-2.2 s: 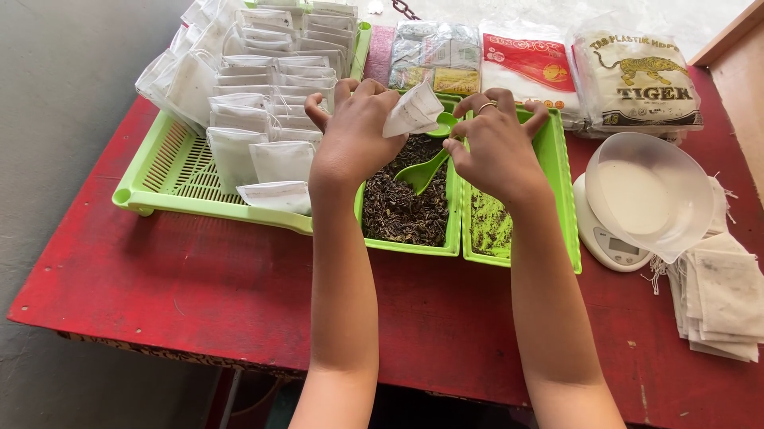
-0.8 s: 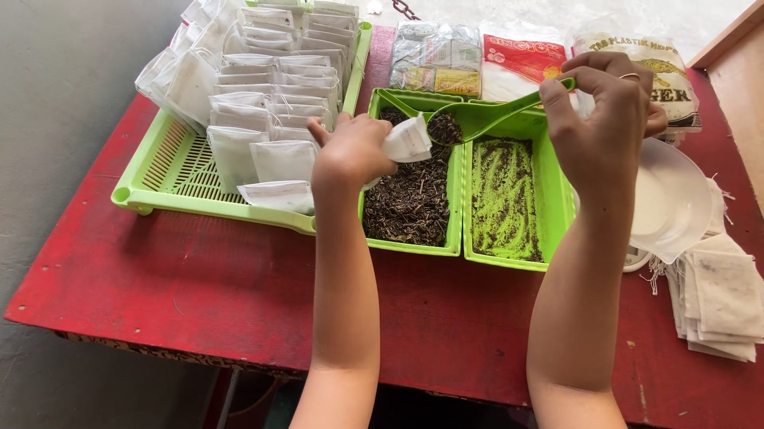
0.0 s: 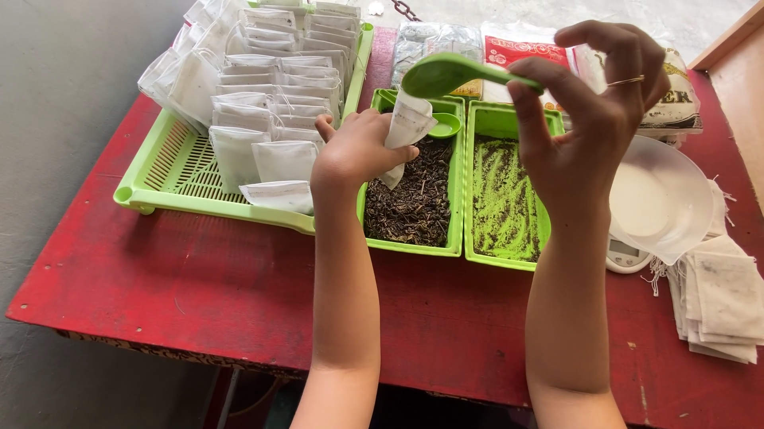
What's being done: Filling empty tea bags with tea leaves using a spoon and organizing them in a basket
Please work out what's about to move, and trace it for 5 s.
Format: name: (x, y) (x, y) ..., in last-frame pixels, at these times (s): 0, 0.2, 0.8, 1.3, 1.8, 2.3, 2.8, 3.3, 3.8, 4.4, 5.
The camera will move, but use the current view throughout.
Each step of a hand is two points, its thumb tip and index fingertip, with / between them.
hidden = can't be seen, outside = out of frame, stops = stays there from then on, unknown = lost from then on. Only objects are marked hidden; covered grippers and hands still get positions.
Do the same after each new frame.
white drawstring tea bag: (405, 132) (400, 131) (413, 126) (437, 123) (437, 119) (461, 88) (476, 54) (497, 70) (488, 66) (482, 74) (487, 62)
green plastic soup spoon: (468, 72) (490, 98) (437, 174) stops
left hand: (415, 148)/(395, 151) (410, 148)/(386, 158) (418, 150)/(402, 134) (452, 150)/(430, 128) (442, 156)/(436, 116) (455, 141)/(450, 109) (442, 111)/(435, 114) (466, 121)/(460, 113) (466, 123)/(461, 120) (471, 104)/(459, 103) (468, 121)/(447, 126)
right hand: (511, 74)/(512, 72) (539, 79)/(538, 87) (476, 152)/(482, 151) (456, 117)/(464, 110) (484, 95)/(483, 93) (471, 113)/(475, 92) (466, 126)/(472, 103) (465, 122)/(466, 115) (468, 124)/(476, 106) (477, 119)/(477, 96) (484, 109)/(485, 88)

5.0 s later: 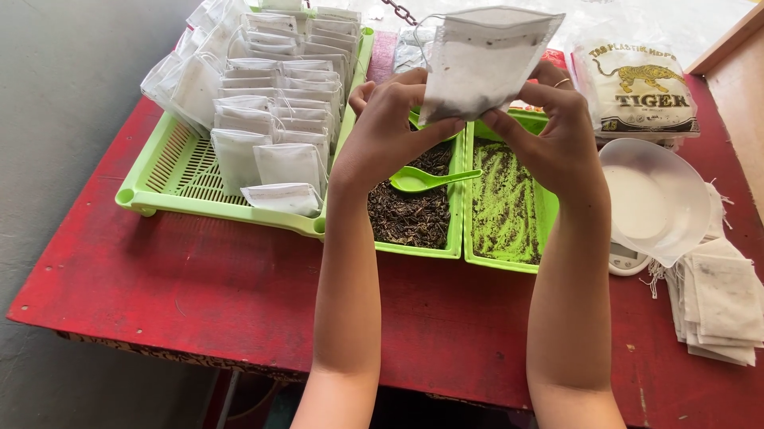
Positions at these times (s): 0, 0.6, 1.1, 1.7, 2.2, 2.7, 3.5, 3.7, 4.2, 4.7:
white drawstring tea bag: (483, 67) (471, 80) (479, 88) (482, 91) (489, 95) (474, 86) (484, 115) (475, 125) (471, 144) (472, 135)
left hand: (465, 125)/(444, 129) (475, 139)/(455, 128) (470, 123)/(464, 103) (470, 123)/(454, 98) (470, 121)/(456, 117) (463, 115)/(462, 120) (462, 140)/(448, 138) (476, 129)/(464, 102) (471, 125)/(457, 114) (470, 114)/(443, 83)
right hand: (481, 113)/(482, 92) (474, 118)/(472, 85) (484, 112)/(484, 86) (486, 107)/(484, 91) (482, 110)/(481, 86) (478, 109)/(478, 97) (487, 114)/(484, 85) (475, 117)/(478, 106) (474, 118)/(486, 113) (479, 111)/(490, 106)

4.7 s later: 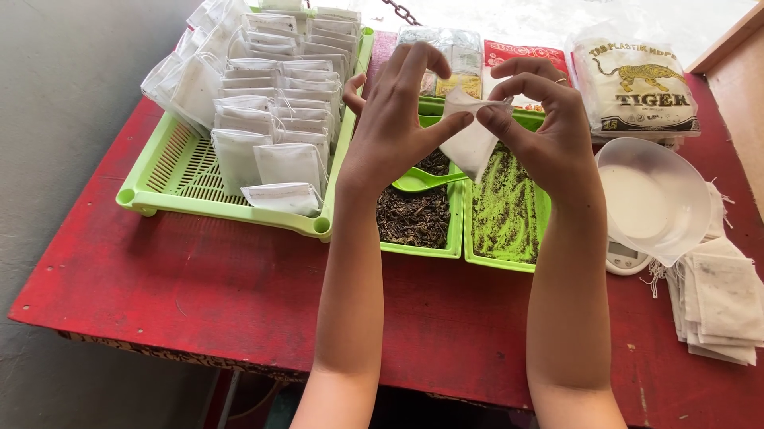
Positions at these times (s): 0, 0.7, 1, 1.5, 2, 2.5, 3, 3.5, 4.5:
white drawstring tea bag: (473, 135) (464, 133) (468, 134) (460, 145) (453, 148) (451, 152) (442, 145) (446, 128) (418, 125)
green plastic soup spoon: (433, 180) (433, 180) (433, 180) (433, 180) (433, 180) (433, 180) (433, 180) (433, 180) (420, 162)
left hand: (471, 114)/(444, 83) (465, 115)/(446, 102) (469, 110)/(453, 109) (460, 111)/(459, 109) (464, 115)/(458, 117) (462, 116)/(455, 125) (488, 161)/(482, 114) (459, 171)/(450, 150) (403, 164)/(393, 143)
right hand: (479, 111)/(490, 106) (485, 103)/(489, 101) (486, 104)/(502, 104) (483, 116)/(478, 105) (470, 124)/(476, 116) (467, 122)/(473, 115) (467, 127)/(472, 119) (480, 108)/(486, 99) (461, 144)/(461, 138)

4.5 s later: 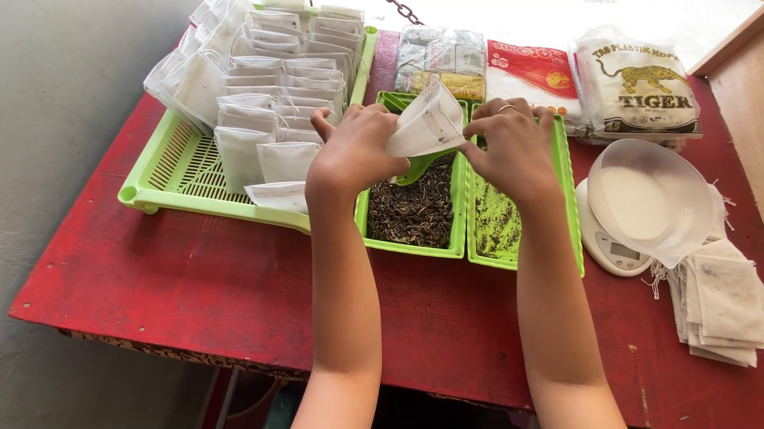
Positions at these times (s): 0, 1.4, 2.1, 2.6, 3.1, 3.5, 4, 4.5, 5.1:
white drawstring tea bag: (423, 126) (427, 131) (427, 132) (406, 132) (416, 129) (410, 121) (403, 117) (451, 103) (468, 95)
green plastic soup spoon: (424, 163) (447, 161) (465, 149) (512, 104) (486, 82) (518, 66) (443, 182) stops
left hand: (407, 165)/(397, 144) (403, 158)/(403, 146) (404, 159)/(403, 146) (384, 159)/(382, 159) (415, 154)/(394, 156) (409, 149)/(387, 152) (401, 150)/(382, 142) (464, 149)/(421, 144) (466, 150)/(454, 142)
right hand: (465, 145)/(465, 139) (472, 147)/(476, 146) (493, 130)/(495, 130) (569, 90)/(572, 91) (525, 83)/(528, 92) (570, 68)/(565, 69) (465, 169)/(478, 176) (464, 120)/(466, 104) (500, 105)/(508, 76)

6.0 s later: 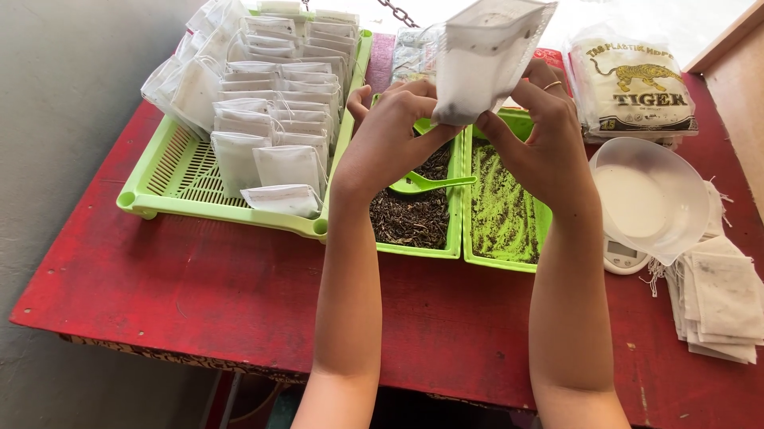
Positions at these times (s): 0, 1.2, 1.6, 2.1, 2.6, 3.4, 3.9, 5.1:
white drawstring tea bag: (485, 64) (494, 76) (495, 76) (476, 113) (482, 128) (486, 140) (467, 133) (460, 149)
left hand: (462, 125)/(459, 137) (463, 137)/(456, 133) (458, 140)/(452, 126) (465, 133)/(462, 130) (477, 119)/(478, 110) (484, 152)/(466, 84) (461, 117)/(457, 106) (442, 118)/(455, 124)
right hand: (478, 112)/(481, 98) (466, 144)/(475, 134) (473, 141)/(477, 125) (481, 134)/(482, 108) (498, 113)/(500, 101) (476, 124)/(507, 125) (509, 106)/(480, 97) (479, 123)/(490, 120)

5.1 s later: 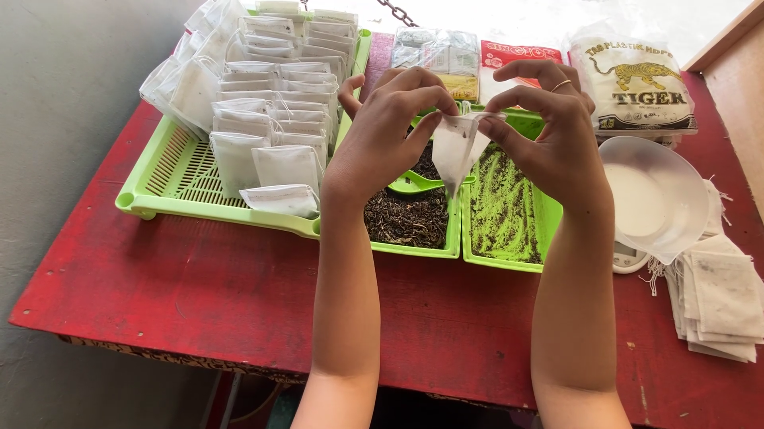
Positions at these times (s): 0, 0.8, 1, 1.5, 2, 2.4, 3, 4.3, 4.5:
white drawstring tea bag: (458, 148) (451, 126) (441, 112) (409, 111) (416, 114) (417, 115) (417, 118) (413, 140) (415, 138)
green plastic soup spoon: (430, 184) (430, 184) (430, 184) (427, 184) (426, 164) (420, 166) (440, 177) (479, 99) (476, 95)
left hand: (440, 117)/(454, 122) (478, 169)/(473, 115) (428, 153)/(438, 131) (383, 140)/(392, 126) (391, 140)/(397, 127) (392, 143)/(400, 128) (388, 145)/(399, 131) (392, 166)/(389, 169) (396, 165)/(396, 171)
right hand: (478, 121)/(489, 118) (482, 100)/(490, 101) (483, 97)/(486, 92) (456, 174)/(467, 178) (447, 157)/(454, 151) (440, 155)/(446, 157) (461, 154)/(464, 160) (536, 84)/(539, 95) (530, 81)/(533, 91)

